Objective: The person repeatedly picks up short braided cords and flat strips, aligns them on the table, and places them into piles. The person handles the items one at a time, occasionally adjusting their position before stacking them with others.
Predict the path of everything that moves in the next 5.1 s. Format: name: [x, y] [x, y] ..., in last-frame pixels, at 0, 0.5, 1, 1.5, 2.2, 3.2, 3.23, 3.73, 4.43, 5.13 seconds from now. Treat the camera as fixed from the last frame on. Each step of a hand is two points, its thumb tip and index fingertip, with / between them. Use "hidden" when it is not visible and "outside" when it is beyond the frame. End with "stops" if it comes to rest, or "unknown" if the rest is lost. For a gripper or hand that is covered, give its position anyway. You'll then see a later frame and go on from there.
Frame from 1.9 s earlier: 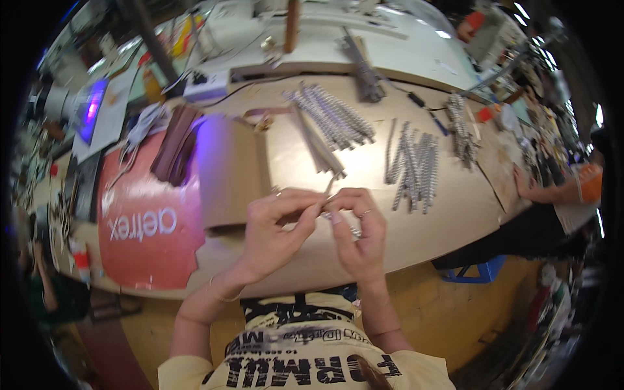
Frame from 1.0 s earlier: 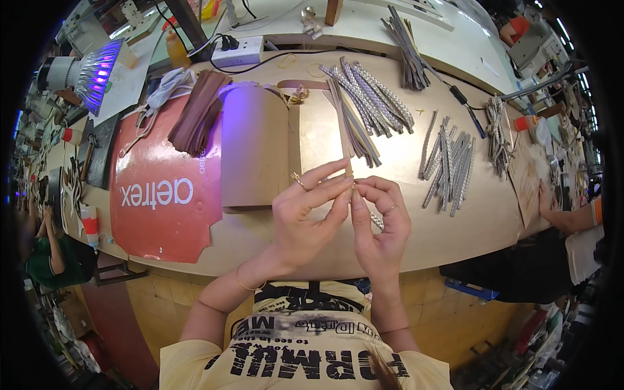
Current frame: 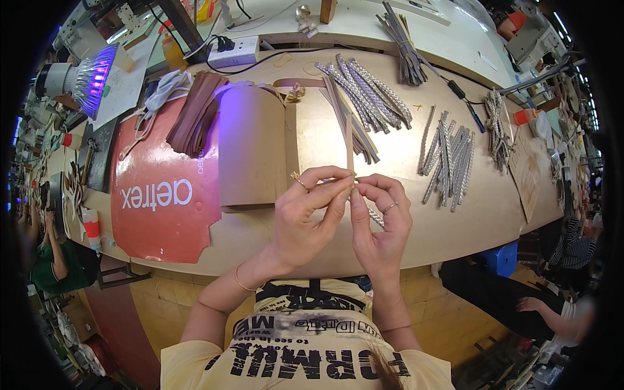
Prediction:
flat gray strip: [350, 158] [351, 163] [348, 164] [349, 210] hidden [478, 206] [480, 206] [482, 214] stops
bunch of gray strips and braided cords: [449, 161] [449, 161] [449, 161] [449, 161] [449, 161] [449, 161] [449, 161] [449, 161] [441, 135] [448, 116]
tan backing paper strip: hidden hidden hidden [336, 207] [331, 165] [346, 197] [344, 196] [337, 140] [355, 166] [310, 124]
left hand: [342, 195]/[351, 178] [342, 195]/[351, 179] [339, 188]/[345, 179] [351, 205]/[360, 206] [311, 160]/[320, 161] [330, 186]/[341, 195] [327, 186]/[338, 195] [335, 150]/[337, 148] [348, 176]/[347, 174] [315, 143]/[317, 134]
right hand: [352, 197]/[355, 188] [354, 195]/[358, 187] [348, 197]/[353, 187] [352, 223]/[360, 202] [494, 277]/[499, 264] [482, 194]/[496, 206] [486, 192]/[500, 204] [380, 129]/[402, 113] [427, 123]/[452, 116] [353, 114]/[367, 106]

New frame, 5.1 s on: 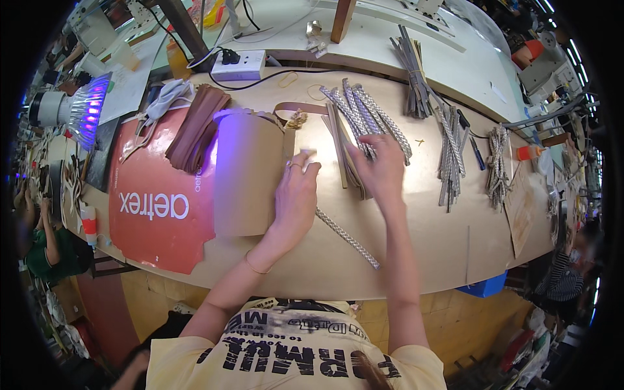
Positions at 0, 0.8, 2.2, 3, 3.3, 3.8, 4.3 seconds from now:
flat gray strip: hidden hidden [353, 219] [361, 237] [363, 235] [399, 261] [350, 240]
flat gray strip: hidden hidden [352, 215] [359, 240] [359, 240] [325, 199] [329, 167]
left hand: [312, 175]/[314, 165] [332, 176]/[332, 164] [338, 218]/[345, 209] [336, 247]/[348, 240] [338, 254]/[349, 242] [294, 183]/[294, 173] [356, 270]/[366, 257]
right hand: [353, 145]/[368, 137] [368, 135]/[368, 131] [362, 234]/[360, 225] [351, 257]/[353, 249] [354, 257]/[354, 250] [436, 296]/[430, 286] [371, 270]/[370, 264]

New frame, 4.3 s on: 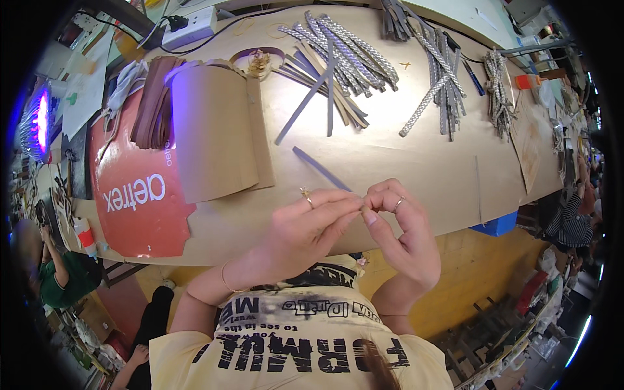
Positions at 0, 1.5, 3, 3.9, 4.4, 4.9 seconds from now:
flat gray strip: [336, 181] [243, 154] [417, 237] [483, 186] [490, 183] [490, 192]
tan backing paper strip: hidden [391, 197] [307, 208] stops
left hand: [350, 218]/[360, 200] [136, 159]/[147, 134] [333, 278]/[338, 267] [314, 209]/[317, 203] [325, 211]/[326, 203] [309, 212]/[309, 205]
right hand: [369, 215]/[366, 208] [456, 218]/[444, 227] [346, 260]/[364, 226] [474, 159]/[474, 176] [477, 149]/[494, 151] [315, 105]/[309, 102]

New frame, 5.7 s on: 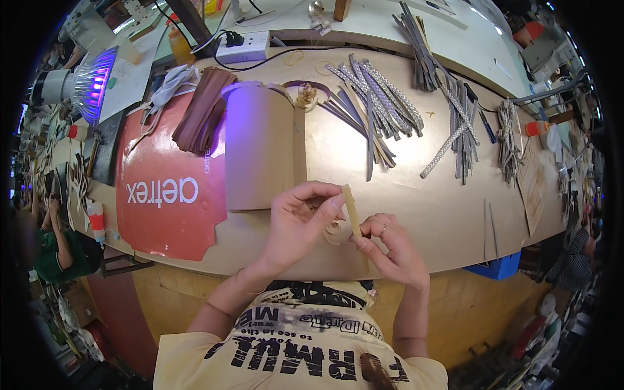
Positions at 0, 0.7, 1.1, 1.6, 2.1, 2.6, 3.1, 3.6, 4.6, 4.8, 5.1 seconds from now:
flat gray strip: [353, 214] [357, 175] [366, 189] [358, 191] [352, 188] [350, 188] [347, 182] [346, 189] [141, 122] [223, 156] [373, 221]
tan backing paper strip: hidden hidden hidden hidden hidden hidden hidden hidden [350, 232] [331, 195] [331, 195]
left hand: [338, 204]/[344, 190] [363, 241]/[378, 229] [364, 228]/[374, 218] [362, 223]/[373, 213] [362, 223]/[372, 210] [360, 221]/[370, 210] [359, 221]/[370, 210] [360, 219]/[369, 207] [91, 168]/[95, 144] [174, 181]/[189, 160] [363, 251]/[372, 251]
right hand: [357, 243]/[352, 236] [388, 245]/[389, 236] [382, 237]/[382, 228] [378, 232]/[379, 223] [378, 228]/[378, 221] [377, 227]/[377, 222] [377, 225]/[376, 222] [376, 222]/[376, 217] [367, 236]/[370, 238] [360, 228]/[368, 227] [401, 243]/[412, 221]

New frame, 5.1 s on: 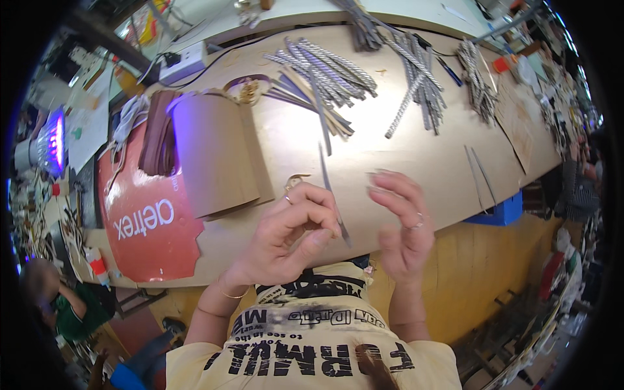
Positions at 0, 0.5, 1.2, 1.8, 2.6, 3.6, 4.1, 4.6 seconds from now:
flat gray strip: [475, 179] [475, 179] [475, 179] [475, 179] [475, 179] [475, 179] [475, 179] [466, 168]
flat gray strip: [332, 195] [358, 238] [324, 193] [465, 183] [462, 179] [462, 203] [465, 215] [466, 215]
left hand: [322, 229]/[333, 227] [322, 215]/[333, 219] [320, 214]/[316, 200] [297, 191]/[298, 185] [291, 200]/[293, 194] [315, 224]/[320, 220] [313, 221]/[315, 215] [306, 222]/[309, 218]
right hand: [369, 211]/[371, 184] [359, 216]/[358, 187] [321, 195]/[322, 191] [462, 162]/[461, 169] [474, 157]/[482, 162] [450, 178]/[450, 195] [451, 195]/[461, 211] [461, 157]/[467, 163]

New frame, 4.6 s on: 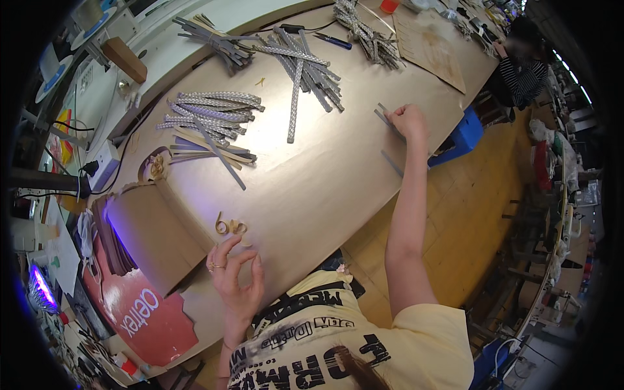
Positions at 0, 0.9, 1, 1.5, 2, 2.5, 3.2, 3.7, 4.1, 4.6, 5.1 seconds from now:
flat gray strip: [390, 126] [408, 171] stops
flat gray strip: [385, 109] [385, 109] [385, 109] [385, 109] [398, 132] [420, 150] [421, 168] [404, 175] [380, 184] stops
flat gray strip: [220, 156] [220, 156] [220, 156] [220, 156] [220, 156] [220, 156] [220, 156] [220, 156] [223, 161] [228, 218] [212, 243]
left hand: [252, 259]/[251, 255] [261, 262]/[258, 255] [265, 262]/[263, 256] [278, 262]/[275, 254] [259, 257]/[256, 251] [256, 259]/[252, 251] [261, 257]/[259, 250] [264, 256]/[259, 248] [248, 256]/[238, 244] [282, 263]/[289, 243] [240, 248]/[237, 230]
right hand: [386, 115]/[396, 117] [401, 151]/[404, 160] [399, 153]/[402, 162] [390, 152]/[406, 167] [384, 117]/[397, 116] [402, 133]/[409, 142] [400, 148]/[410, 163] [347, 135]/[361, 135] [244, 196]/[260, 197] [289, 261]/[300, 252] [282, 256]/[278, 251]

